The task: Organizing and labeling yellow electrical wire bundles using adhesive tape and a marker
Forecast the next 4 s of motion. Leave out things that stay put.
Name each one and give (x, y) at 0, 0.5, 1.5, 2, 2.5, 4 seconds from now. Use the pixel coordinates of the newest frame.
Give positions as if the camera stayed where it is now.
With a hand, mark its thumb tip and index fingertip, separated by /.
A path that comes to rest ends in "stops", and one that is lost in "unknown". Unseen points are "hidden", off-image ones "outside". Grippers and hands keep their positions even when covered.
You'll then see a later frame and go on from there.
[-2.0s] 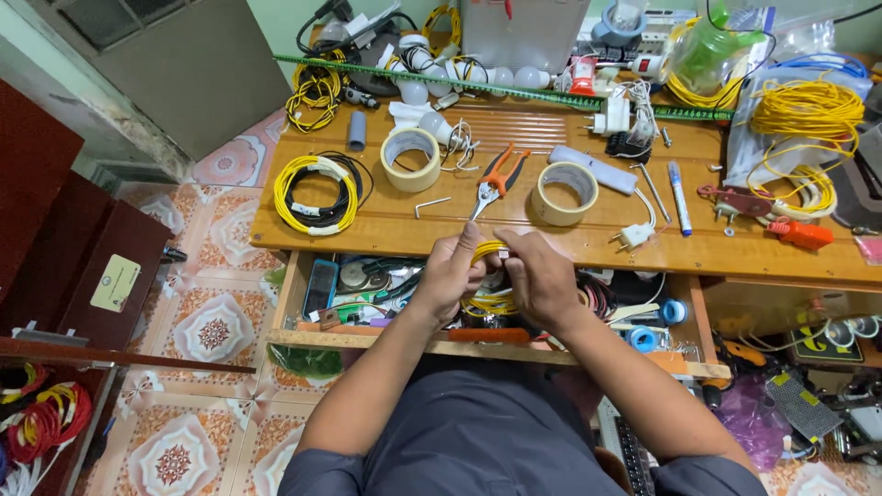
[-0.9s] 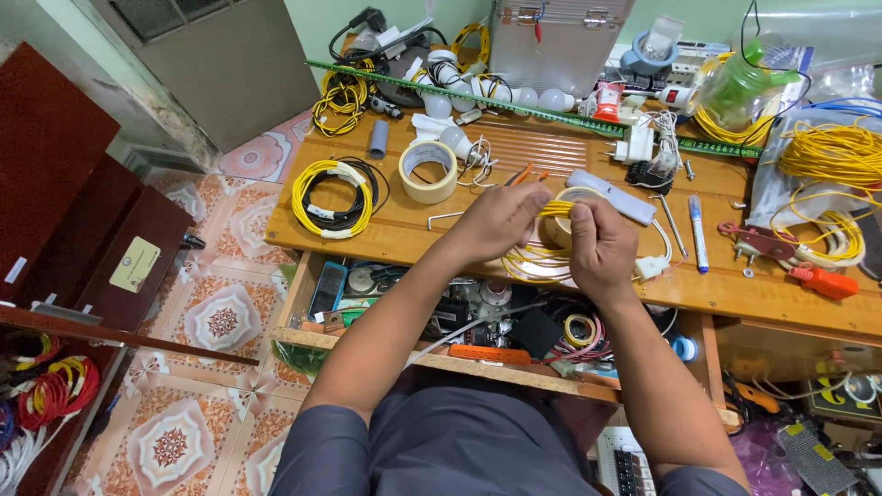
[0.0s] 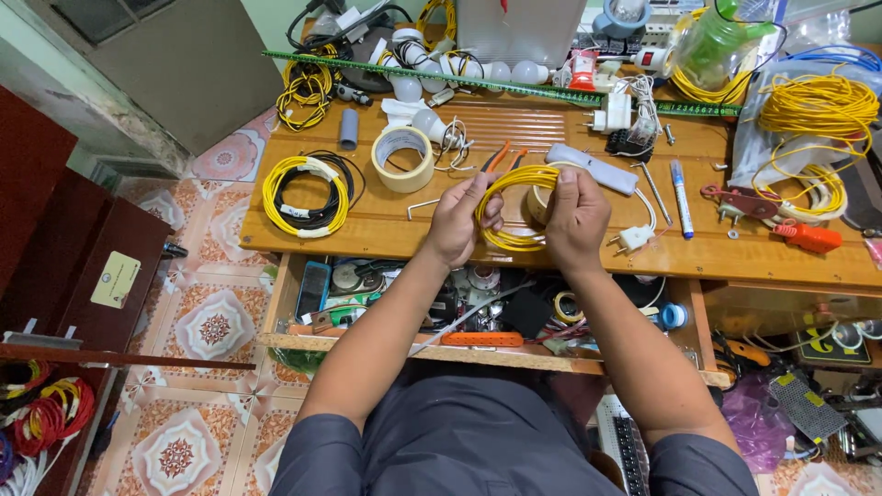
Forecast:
small coil of yellow wire: (521, 208) (514, 212) (511, 214) (495, 231) (510, 214) (471, 169)
left hand: (484, 174)/(506, 177) (477, 175)/(501, 176) (486, 191)/(507, 180) (485, 202)/(491, 190) (494, 193)/(471, 151) (432, 171)/(453, 196)
right hand: (571, 167)/(548, 176) (562, 175)/(558, 179) (554, 198)/(528, 179) (511, 224)/(494, 215) (532, 193)/(519, 190) (565, 208)/(547, 174)

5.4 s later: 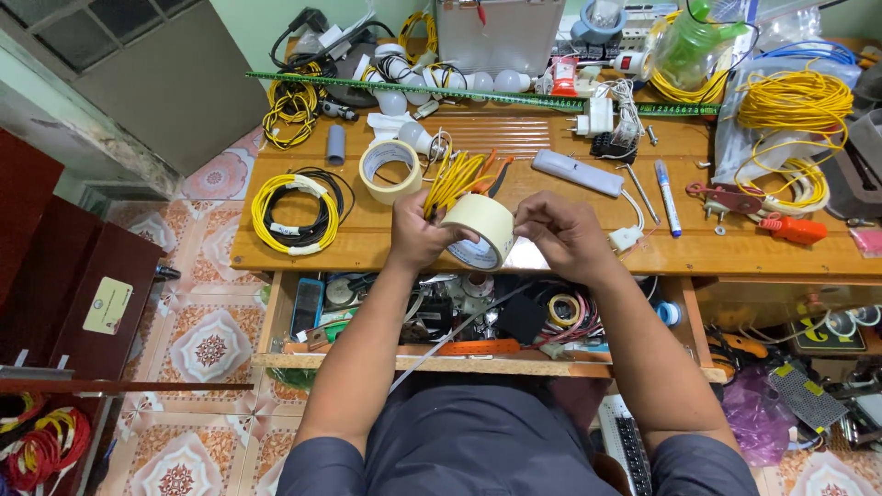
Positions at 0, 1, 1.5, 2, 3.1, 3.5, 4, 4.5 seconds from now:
small coil of yellow wire: (453, 183) (456, 187) (460, 185) (460, 184) (460, 186) (449, 184) (478, 199) (441, 182)
roll of cream masking tape: (477, 231) (476, 232) (480, 229) (485, 225) (492, 217) (518, 199) (507, 201) (474, 175)
strip of masking tape: hidden hidden hidden hidden (541, 226) (572, 191) (529, 205) (508, 201)
left hand: (482, 232)/(462, 198) (485, 219)/(469, 201) (485, 211)/(472, 202) (481, 197)/(464, 215) (475, 189)/(468, 220) (418, 182)/(440, 175) (508, 226)/(493, 220) (490, 200)/(465, 217)
right hand: (514, 222)/(512, 218) (513, 228)/(518, 225) (500, 246)/(500, 192) (526, 225)/(519, 221) (526, 211)/(520, 214) (567, 178)/(565, 184) (521, 196)/(524, 198) (508, 202)/(508, 197)

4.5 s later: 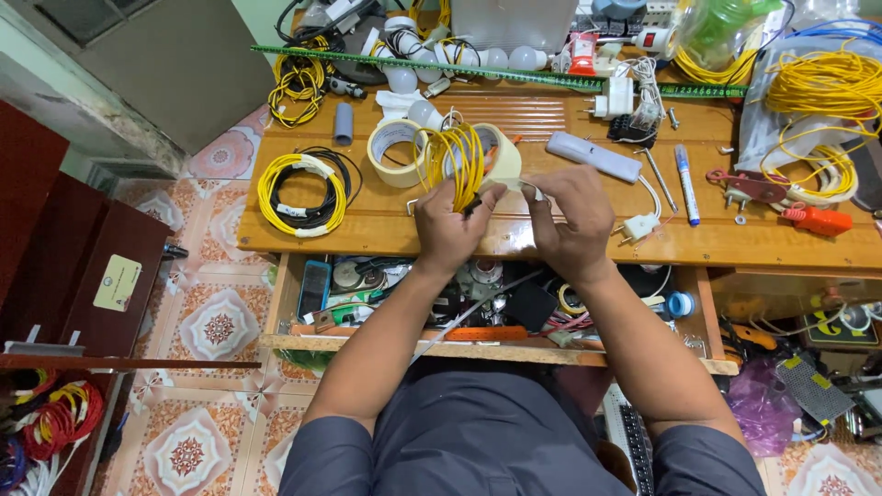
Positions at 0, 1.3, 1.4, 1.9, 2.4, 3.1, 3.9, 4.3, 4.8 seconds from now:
small coil of yellow wire: (452, 165) (464, 175) (464, 176) (471, 175) (465, 168) (489, 183) (482, 175) (484, 184) (493, 222)
roll of cream masking tape: (488, 158) (492, 176) (492, 177) (495, 189) (494, 192) (518, 207) (571, 190) (570, 173) (570, 170)
strip of masking tape: (522, 186) hidden hidden hidden hidden (578, 123) (616, 92) (620, 95) (526, 150)
left hand: (503, 184)/(477, 202) (500, 194)/(479, 213) (499, 194)/(477, 215) (488, 191)/(468, 218) (482, 180)/(479, 198) (500, 192)/(489, 208) (451, 167)/(487, 169) (470, 176)/(480, 173) (509, 203)/(494, 176)
right hand: (522, 187)/(522, 182) (510, 196)/(509, 192) (511, 196)/(509, 194) (501, 195)/(503, 196) (503, 213)/(505, 219) (518, 204)/(601, 119) (582, 169)/(640, 75) (575, 152)/(650, 76) (522, 187)/(534, 144)

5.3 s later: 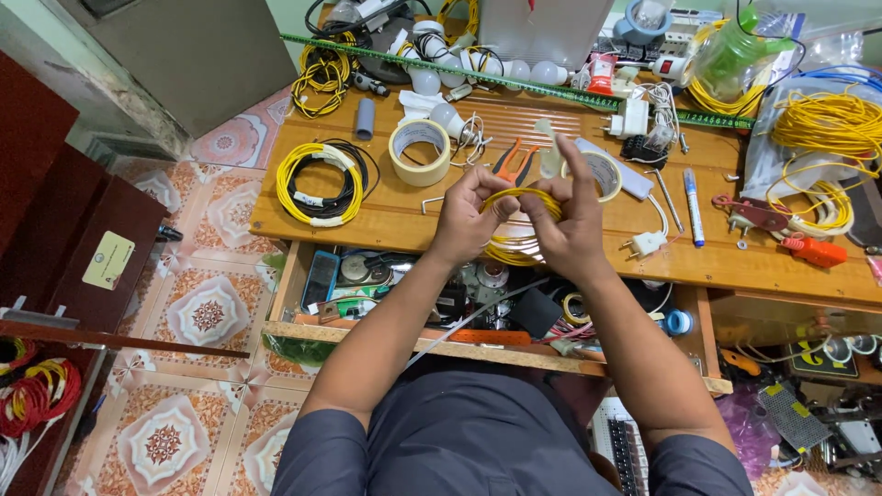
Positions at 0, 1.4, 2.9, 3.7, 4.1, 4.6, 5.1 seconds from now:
strip of masking tape: (549, 149) (528, 193) (524, 213) (516, 205) stops
left hand: (517, 196)/(509, 182) (503, 176)/(513, 153) (526, 200)/(534, 181) (516, 189)/(515, 183) (508, 184)/(507, 186) (509, 177)/(509, 182) (528, 199)/(525, 177)
right hand: (524, 197)/(567, 136) (523, 199)/(541, 166) (523, 209)/(523, 188) (521, 211)/(530, 183) (526, 206)/(525, 196) (526, 198)/(523, 192) (529, 202)/(532, 197)

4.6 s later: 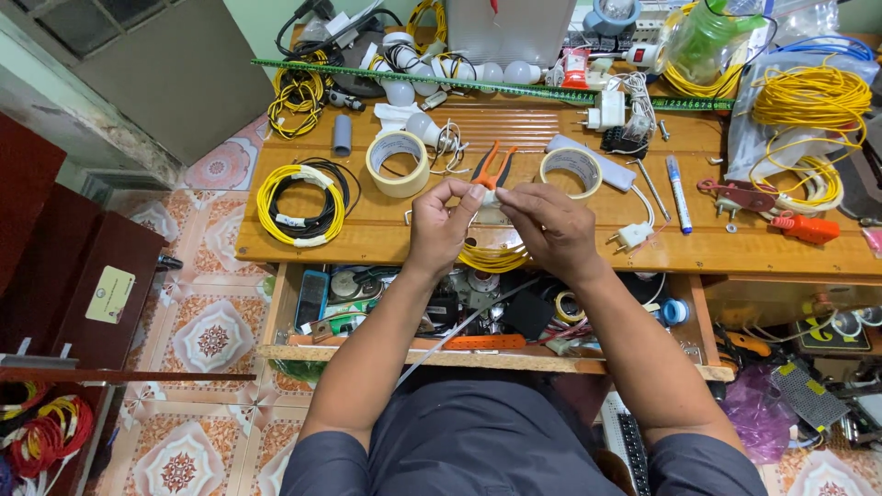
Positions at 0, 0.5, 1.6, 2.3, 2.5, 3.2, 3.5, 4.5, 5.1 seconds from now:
left hand: (482, 182)/(483, 187) (501, 203)/(494, 181) (511, 208)/(507, 197) (493, 195)/(470, 156) (492, 197)/(464, 151) (492, 196)/(467, 151) (492, 197)/(470, 153) (496, 201)/(469, 152) (492, 204)/(469, 162)
right hand: (499, 202)/(494, 197) (502, 206)/(503, 201) (507, 204)/(510, 195) (504, 199)/(516, 182) (504, 210)/(520, 184) (503, 205)/(502, 182) (502, 208)/(500, 194) (510, 207)/(526, 174) (504, 216)/(508, 195)

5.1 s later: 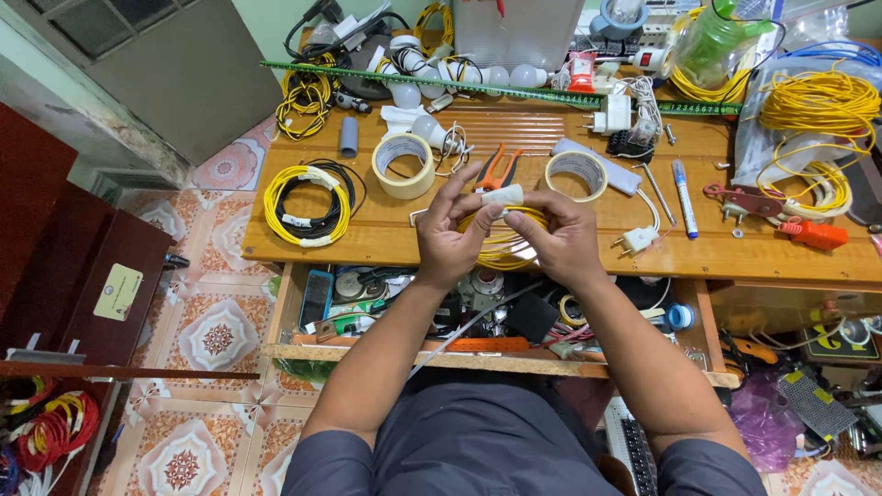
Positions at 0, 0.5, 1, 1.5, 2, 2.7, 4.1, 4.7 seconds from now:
small coil of yellow wire: (503, 236) (505, 238) (504, 243) (505, 240) (509, 239) (505, 240) (494, 203) (508, 174)
strip of masking tape: (502, 197) (506, 198) (510, 206) (505, 212) (506, 207) (505, 197) (462, 169) (466, 160)
left hand: (498, 206)/(475, 163) (504, 210)/(480, 165) (502, 212)/(492, 165) (480, 216)/(481, 163) (511, 212)/(514, 191) (502, 202)/(506, 185) (458, 181)/(462, 164) (468, 187)/(488, 176)
right hand: (509, 218)/(513, 197) (512, 212)/(516, 195) (518, 213)/(514, 205) (522, 219)/(520, 215) (527, 227)/(521, 215) (514, 200)/(509, 189) (499, 216)/(495, 199) (525, 187)/(532, 168)

